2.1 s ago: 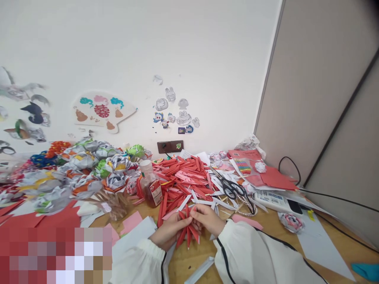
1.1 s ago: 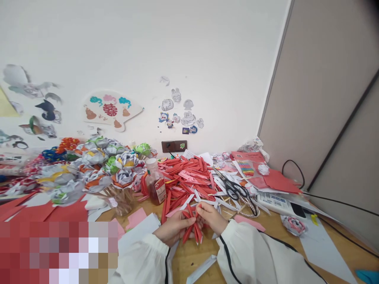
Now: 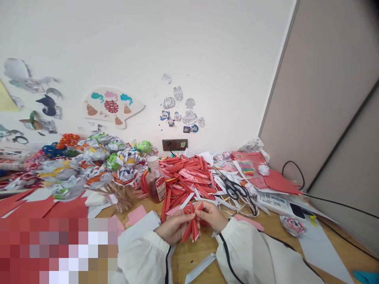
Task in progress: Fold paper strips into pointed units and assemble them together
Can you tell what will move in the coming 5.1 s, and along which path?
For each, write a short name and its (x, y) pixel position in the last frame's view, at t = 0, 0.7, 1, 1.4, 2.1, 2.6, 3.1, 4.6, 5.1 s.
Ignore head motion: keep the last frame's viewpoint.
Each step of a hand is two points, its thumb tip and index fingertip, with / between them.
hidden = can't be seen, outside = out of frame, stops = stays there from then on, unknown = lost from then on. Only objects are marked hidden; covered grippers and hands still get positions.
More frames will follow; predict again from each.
red folded paper flower: (194, 220) (194, 214) (194, 212) (193, 210) (192, 209) (193, 209) (191, 213) (195, 221) (195, 223)
left hand: (196, 214)/(198, 218) (194, 212)/(197, 215) (194, 213)/(194, 206) (192, 208)/(192, 208) (193, 207)/(193, 204) (193, 205)/(193, 204) (195, 207)/(195, 207) (197, 218)/(199, 222) unknown
right hand: (198, 212)/(199, 216) (202, 203)/(202, 205) (200, 207)/(202, 199) (199, 210)/(196, 209) (198, 210)/(195, 213) (198, 210)/(195, 213) (198, 211)/(199, 216) (198, 217)/(198, 216) (197, 217)/(197, 219)

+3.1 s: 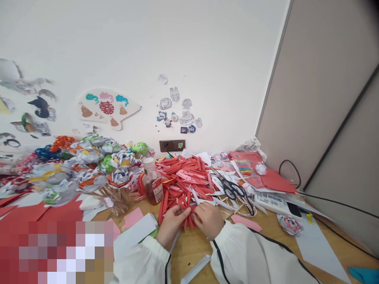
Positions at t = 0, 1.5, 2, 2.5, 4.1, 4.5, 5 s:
red folded paper flower: (189, 215) (193, 223) (192, 225) (192, 225) (193, 229) (192, 223) (188, 219)
left hand: (193, 209)/(192, 209) (195, 220)/(197, 223) unknown
right hand: (195, 212)/(196, 218) (196, 219)/(196, 217) (194, 218)/(195, 221) (194, 220)/(194, 221) (194, 228)/(193, 207) (195, 219)/(194, 202) (190, 228)/(192, 211)

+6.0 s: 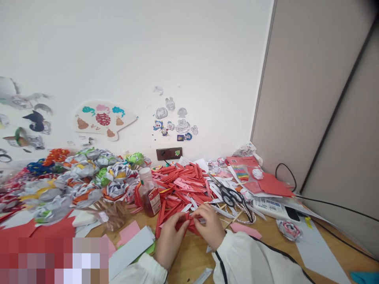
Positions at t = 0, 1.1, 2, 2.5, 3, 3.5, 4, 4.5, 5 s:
red folded paper flower: (189, 224) (190, 228) (190, 235) (191, 237) (191, 238) (191, 239) (193, 241) (192, 241) (190, 240)
left hand: (188, 221)/(189, 215) (191, 222)/(189, 222) (192, 225)/(189, 224) (192, 227)/(189, 227) (192, 231)/(189, 228) (187, 233)/(189, 233) (190, 236)/(191, 233) (191, 237)/(191, 234) (191, 225)/(190, 223)
right hand: (195, 219)/(191, 220) (192, 223)/(191, 218) (190, 225)/(193, 220) (190, 228)/(195, 223) (194, 227)/(195, 226) (194, 232)/(194, 232) (196, 234)/(196, 231) (196, 234)/(195, 231) (197, 230)/(192, 230)

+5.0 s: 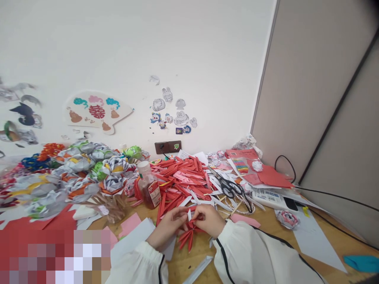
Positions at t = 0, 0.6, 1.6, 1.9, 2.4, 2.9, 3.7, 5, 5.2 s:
left hand: (191, 216)/(190, 215) (190, 215)/(186, 220) (189, 215)/(187, 217) (188, 223)/(192, 224) (188, 220)/(188, 223) (188, 222)/(191, 224) (191, 217)/(189, 215) (185, 210)/(185, 208) (191, 219)/(192, 209)
right hand: (197, 221)/(192, 221) (196, 222)/(191, 231) (191, 221)/(189, 225) (192, 219)/(189, 221) (192, 222)/(192, 221) (194, 221)/(194, 225) (191, 224)/(191, 225) (191, 224)/(186, 213) (193, 219)/(187, 212)

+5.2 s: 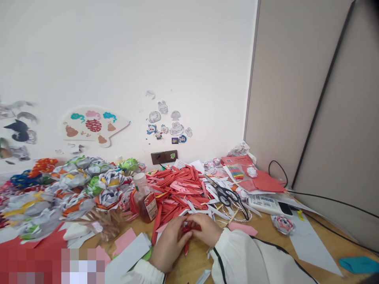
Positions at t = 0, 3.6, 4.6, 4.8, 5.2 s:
red folded paper flower: (187, 236) (196, 230) (182, 233) stops
white folded paper strip: hidden (203, 255) (191, 262) (190, 258) (183, 241)
thin wooden stick: hidden hidden (189, 268) (188, 264) (186, 248)
left hand: (188, 231)/(190, 220) (194, 225)/(198, 227) (178, 227)/(183, 226) stops
right hand: (191, 231)/(185, 224) (211, 244)/(211, 241) (192, 270)/(193, 259) (192, 263)/(194, 254) (189, 244)/(191, 239)

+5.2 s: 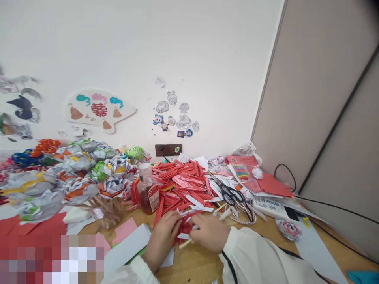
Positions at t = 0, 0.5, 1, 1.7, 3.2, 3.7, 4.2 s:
red folded paper flower: (184, 226) (180, 224) (187, 233) (187, 240) (187, 237) stops
white folded paper strip: (185, 236) (190, 234) (195, 216) (187, 217) (188, 215) stops
thin wooden stick: (187, 243) (192, 251) (193, 240) (195, 225) (220, 209) stops
left hand: (181, 222)/(186, 222) (178, 219)/(183, 217) (185, 227)/(188, 226) (189, 230)/(191, 231) (182, 229)/(188, 233) (183, 229)/(192, 229) (185, 229)/(190, 231)
right hand: (191, 240)/(193, 235) (199, 246)/(197, 244) (203, 208)/(201, 212) (191, 227)/(196, 225) (191, 227)/(192, 228) (190, 225)/(193, 229) (197, 222)/(198, 227)

